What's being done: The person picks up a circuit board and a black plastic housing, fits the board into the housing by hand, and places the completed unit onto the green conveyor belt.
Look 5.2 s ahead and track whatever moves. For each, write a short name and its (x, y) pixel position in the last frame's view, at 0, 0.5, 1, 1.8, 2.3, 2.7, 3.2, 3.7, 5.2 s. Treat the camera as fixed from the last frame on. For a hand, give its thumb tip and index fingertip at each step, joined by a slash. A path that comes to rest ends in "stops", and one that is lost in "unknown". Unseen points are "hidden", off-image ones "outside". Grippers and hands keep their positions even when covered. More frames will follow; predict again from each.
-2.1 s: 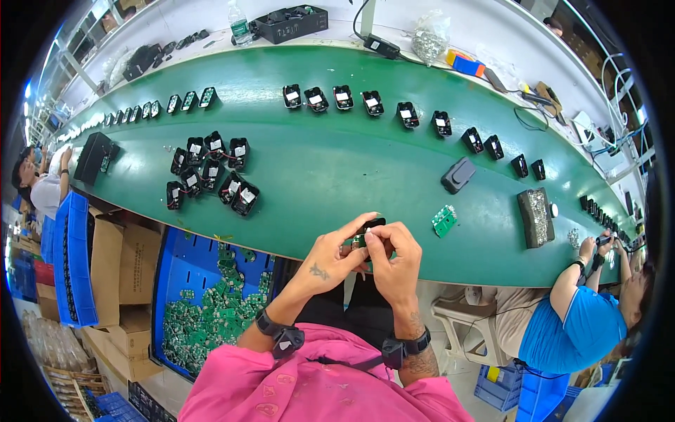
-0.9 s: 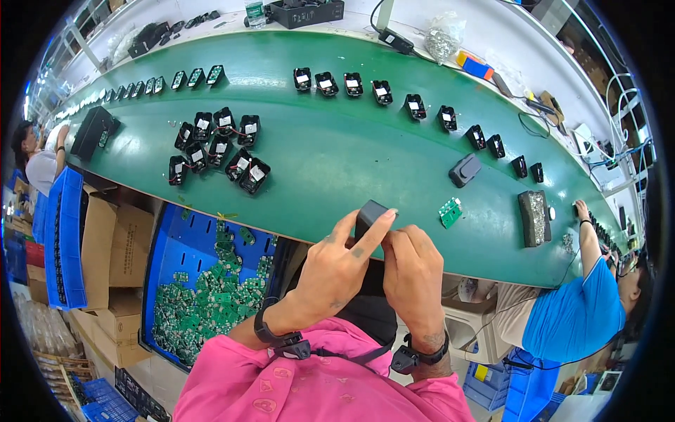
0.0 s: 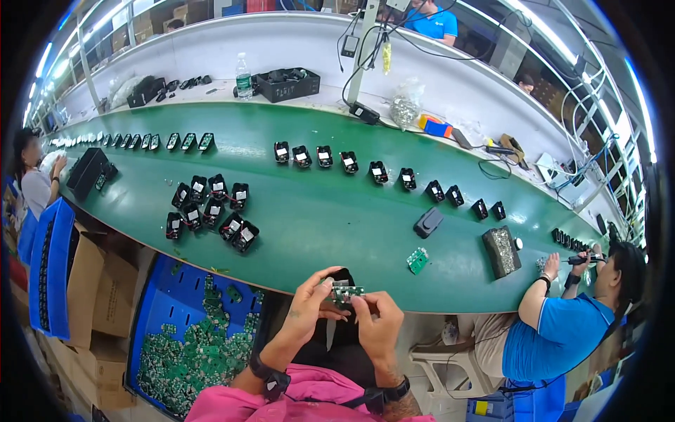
black plastic housing: (340, 283) (345, 299) (352, 309) (361, 311) (365, 308) (363, 310) (354, 293) (336, 263) (332, 260)
green circuit board: (347, 293) (357, 313) (353, 316) (357, 310) (363, 307) (361, 307) (353, 294) (332, 260) (327, 252)
left hand: (329, 281)/(340, 270) (339, 303)/(344, 282) (348, 320)/(355, 288) (353, 318)/(356, 290) (354, 315)/(359, 289) (355, 310)/(355, 288) (349, 281)/(350, 275) (344, 279)/(341, 242) (328, 265)/(337, 235)
right hand: (358, 298)/(363, 298) (374, 308)/(369, 319) (369, 311)/(371, 319) (371, 306)/(372, 296) (373, 304)/(373, 290) (368, 307)/(371, 289) (365, 281)/(357, 282) (353, 261)/(343, 261) (334, 274)/(334, 257)

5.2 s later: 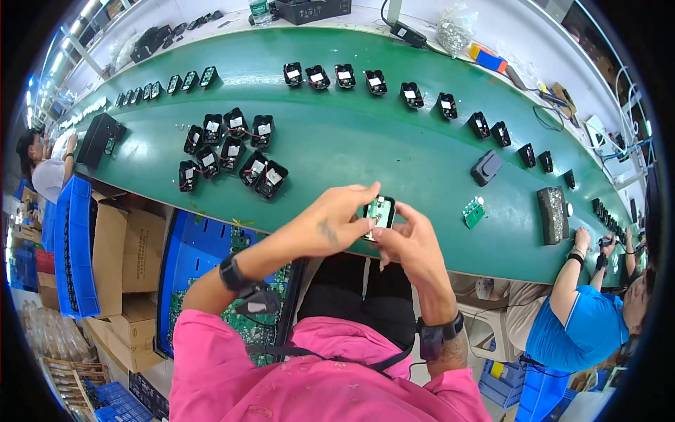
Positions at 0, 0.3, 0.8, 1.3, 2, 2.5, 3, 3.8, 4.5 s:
black plastic housing: (379, 216) (389, 227) (380, 211) (281, 81) (243, 75) stops
green circuit board: (378, 216) (378, 215) (380, 211) (280, 78) (255, 74) (241, 73) stops
black plastic housing: (293, 74) (293, 74) (293, 74) (293, 74) (275, 76) (394, 204) (404, 204) (392, 203) (388, 197)
green circuit board: (474, 213) (474, 213) (474, 213) (474, 213) (474, 213) (475, 216) (411, 241) (431, 226) (417, 218)
left hand: (373, 220)/(385, 181) (402, 200)/(393, 220) (392, 230)/(398, 185) (288, 97)/(283, 79) (279, 90)/(279, 65) (393, 223)/(406, 181) (399, 247)/(405, 236) (387, 198)/(385, 185) (386, 207)/(389, 200)
right hand: (379, 232)/(379, 207) (405, 213)/(386, 224) (379, 230)/(403, 194) (364, 214)/(377, 180) (392, 214)/(401, 199) (471, 219)/(486, 217) (405, 257)/(411, 245) (437, 232)/(434, 242) (421, 226)/(420, 224)

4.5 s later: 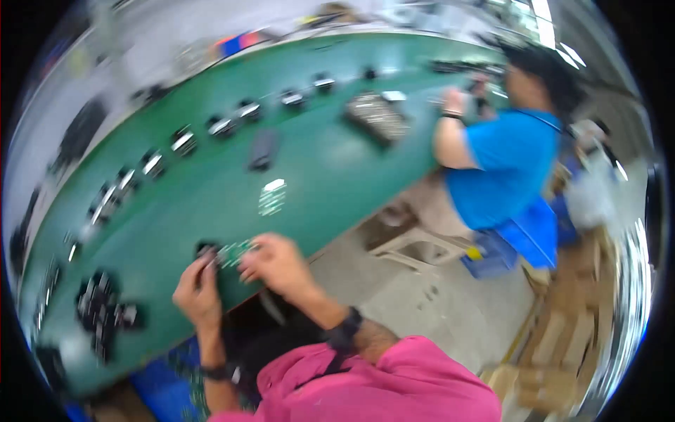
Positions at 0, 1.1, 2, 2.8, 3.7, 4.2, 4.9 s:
black plastic housing: (208, 253) (219, 245) (221, 259) (208, 277) (218, 299) (223, 314) (239, 310)
green circuit board: (236, 253) (217, 254) (214, 263) (208, 290) (219, 323) (229, 327) (241, 333)
left hand: (213, 262)/(211, 255) (218, 262)/(217, 251) (218, 273)/(212, 243) (224, 297)/(193, 269) (229, 325)/(207, 298) (237, 334)/(214, 315) (257, 336)/(222, 301)
right hand: (250, 254)/(252, 250) (229, 252)/(231, 254) (227, 262)/(228, 247) (235, 284)/(238, 285) (240, 316)/(242, 313) (245, 323)/(245, 320) (260, 319)/(267, 321)

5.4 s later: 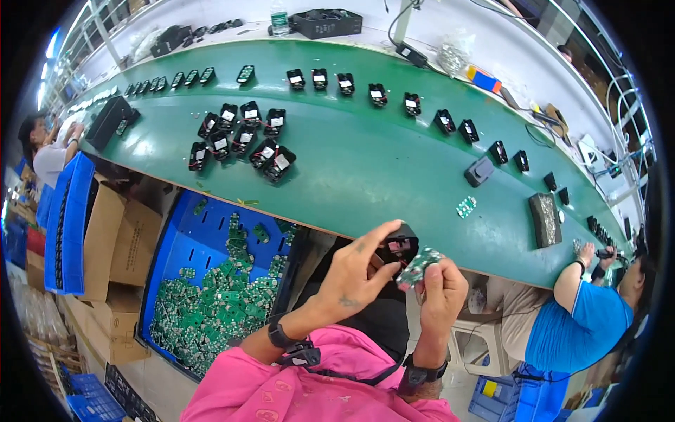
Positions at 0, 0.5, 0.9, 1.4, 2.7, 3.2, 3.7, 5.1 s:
black plastic housing: (398, 245) (415, 256) (416, 252) (418, 254) (417, 249) (413, 233) (414, 234) (259, 71)
green circuit board: (419, 268) (413, 266) (417, 258) (419, 255) (417, 248) (414, 230) (414, 233) (260, 66)
left hand: (396, 268)/(398, 222) (393, 271)/(410, 234) (397, 269)/(408, 235) (399, 257)/(403, 227) (395, 257)/(414, 221) (392, 223)/(401, 216) (402, 235)/(405, 210) (257, 81)/(242, 82)
right hand: (431, 264)/(421, 277) (415, 265)/(415, 272) (417, 261)/(418, 269) (424, 251)/(423, 239) (409, 261)/(407, 230) (423, 231)/(403, 242) (413, 241)/(409, 222) (422, 236)/(423, 231)

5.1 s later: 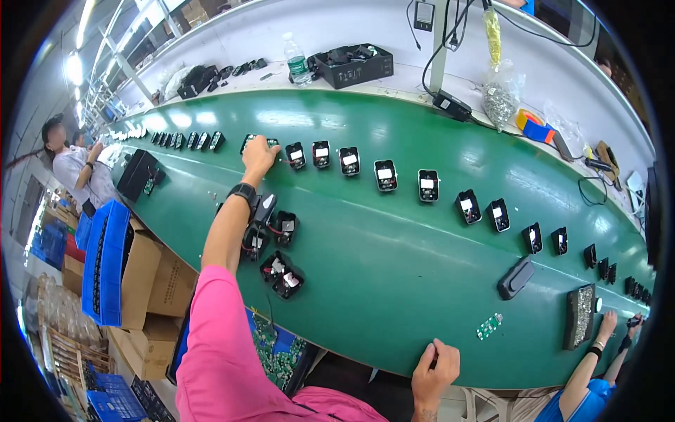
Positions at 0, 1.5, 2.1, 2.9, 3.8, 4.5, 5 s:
black plastic housing: (271, 149) (259, 155) stops
green circuit board: (271, 143) (257, 154) stops
black plastic housing: (295, 155) (295, 155) (295, 155) (415, 309) (419, 318) (412, 343) (396, 345)
green circuit board: (489, 326) (411, 362) (393, 331) (406, 322) (411, 337) (394, 367) (383, 389)
left hand: (279, 146)/(264, 146) (403, 358)/(406, 357) (369, 343)/(375, 341) (398, 331)/(403, 291) (407, 345)/(417, 311) (395, 375)/(404, 341) (377, 393)/(376, 363)
right hand: (435, 348)/(437, 343) (418, 367)/(423, 358) (407, 336)/(409, 339) (423, 322)/(425, 324) (425, 337)/(432, 333) (403, 365)/(406, 365) (391, 399)/(394, 398)

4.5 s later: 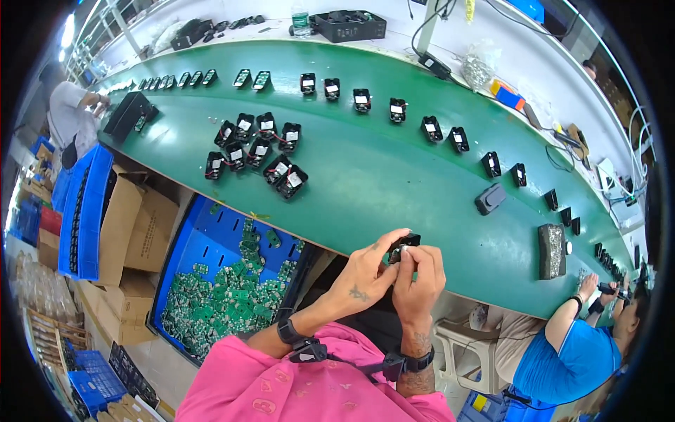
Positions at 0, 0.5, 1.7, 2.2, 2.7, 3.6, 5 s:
black plastic housing: (404, 247) (390, 254) (388, 269) (390, 275) (389, 284) (389, 287) (385, 292)
green circuit board: (397, 254) (395, 264) (392, 278) (394, 284) (396, 290) (396, 289) (390, 301)
left hand: (397, 266)/(403, 229) (388, 275)/(385, 236) (381, 289)/(398, 250) (376, 292)/(402, 262) (377, 299)/(400, 263) (380, 299)/(400, 269) (389, 318)/(394, 271)
right hand: (405, 252)/(408, 251) (403, 277)/(406, 275) (405, 287)/(407, 284) (402, 293)/(404, 290) (399, 301)/(401, 299) (400, 298)/(402, 296) (408, 310)/(405, 309)

